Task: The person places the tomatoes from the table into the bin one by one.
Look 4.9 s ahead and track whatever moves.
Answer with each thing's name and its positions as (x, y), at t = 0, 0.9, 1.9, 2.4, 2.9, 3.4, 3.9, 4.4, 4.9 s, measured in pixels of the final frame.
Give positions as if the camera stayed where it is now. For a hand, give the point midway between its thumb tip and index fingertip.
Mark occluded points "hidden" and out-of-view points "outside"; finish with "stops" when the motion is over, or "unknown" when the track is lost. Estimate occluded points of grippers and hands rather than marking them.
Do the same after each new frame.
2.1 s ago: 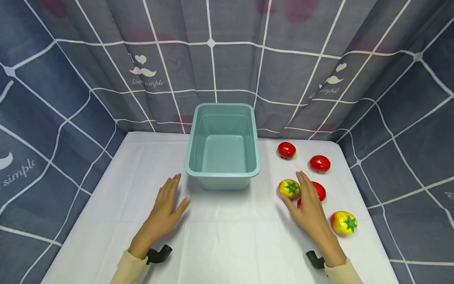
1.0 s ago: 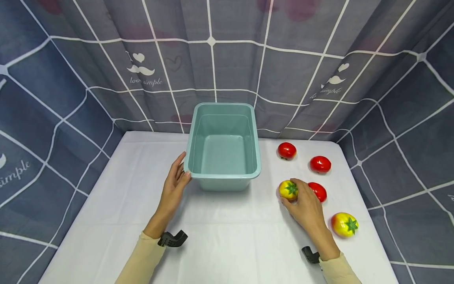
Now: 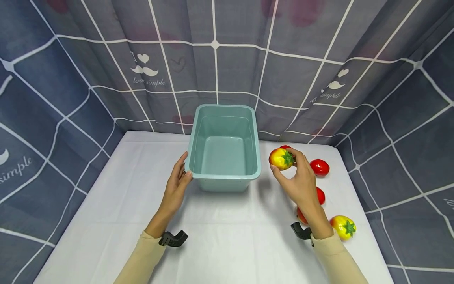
yellow-red tomato with green stem: (281, 159) (241, 141) (226, 157) (236, 168) stops
right hand: (279, 159) (238, 142) (227, 143) (243, 145) (283, 166) (310, 193) (304, 212) (302, 212) (300, 207)

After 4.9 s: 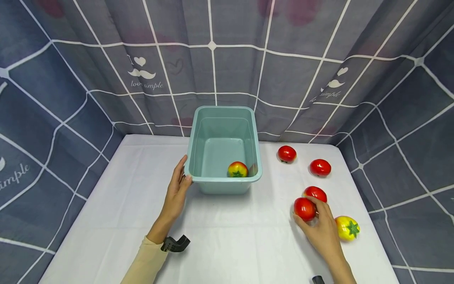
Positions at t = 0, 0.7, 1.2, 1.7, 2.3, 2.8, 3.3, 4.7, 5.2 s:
red tomato: (304, 209) (285, 177) (273, 158) (253, 147) (236, 145) (230, 147) (238, 175) stops
right hand: (302, 208) (284, 176) (272, 157) (250, 147) (231, 145) (224, 149) (227, 148) (304, 176) (316, 189)

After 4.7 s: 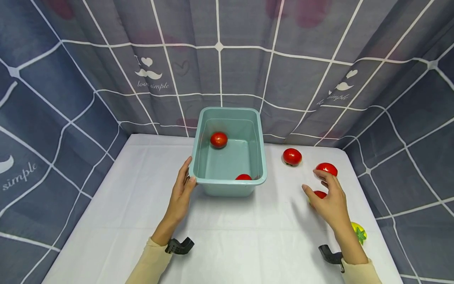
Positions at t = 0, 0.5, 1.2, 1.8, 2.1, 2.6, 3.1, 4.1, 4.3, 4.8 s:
red tomato with yellow top: (319, 198) (320, 202) (319, 202) (315, 195) (308, 185) (294, 169) (280, 154) (250, 143) (242, 144) (234, 144)
right hand: (310, 180) (322, 193) (319, 200) (314, 192) (308, 183) (294, 166) (281, 151) (248, 144) (241, 145) (234, 146)

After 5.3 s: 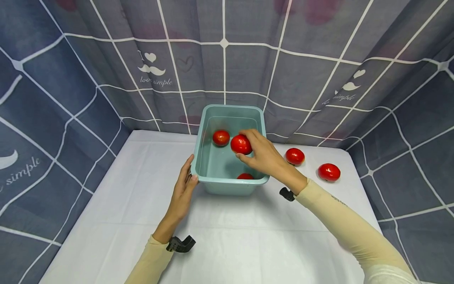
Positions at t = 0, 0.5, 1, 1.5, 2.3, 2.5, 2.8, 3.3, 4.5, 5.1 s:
red tomato with yellow top: (241, 144) (221, 166) stops
yellow-red tomato with green stem: (360, 236) (360, 236) (360, 236) (360, 236) (356, 235) (356, 236) (354, 233) (339, 216) (286, 161) (254, 150)
right hand: (236, 144) (237, 145) (261, 150) (312, 174) (358, 225) (356, 228) (353, 227) (338, 209) (282, 157) (246, 148)

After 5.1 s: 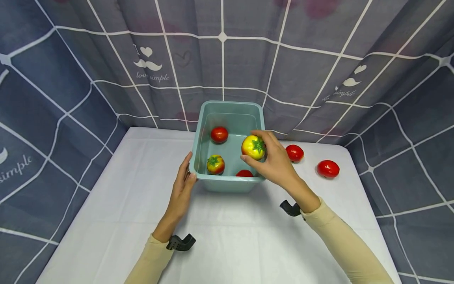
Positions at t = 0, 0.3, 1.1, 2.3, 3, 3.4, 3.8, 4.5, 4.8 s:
yellow-red tomato with green stem: (253, 148) (243, 148) (237, 143) stops
red tomato: (328, 168) (328, 168) (328, 168) (328, 168) (327, 167) (326, 168) (327, 167) (324, 159) (313, 152)
right hand: (245, 145) (234, 147) (229, 142) (290, 142) (327, 161) (327, 165) (328, 165) (323, 156) (311, 149)

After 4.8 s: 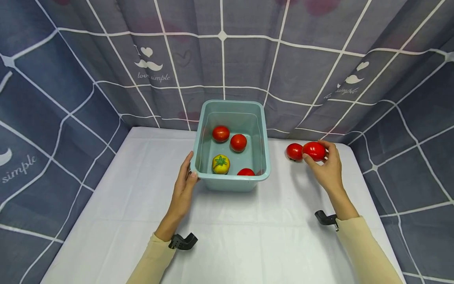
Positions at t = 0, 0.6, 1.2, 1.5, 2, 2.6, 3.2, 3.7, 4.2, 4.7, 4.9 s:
red tomato: (314, 151) (286, 139) (265, 133) (253, 135) (240, 142) (242, 158) stops
right hand: (313, 148) (285, 137) (261, 132) (247, 136) (234, 143) (237, 139) (270, 133) (296, 142) (297, 148) stops

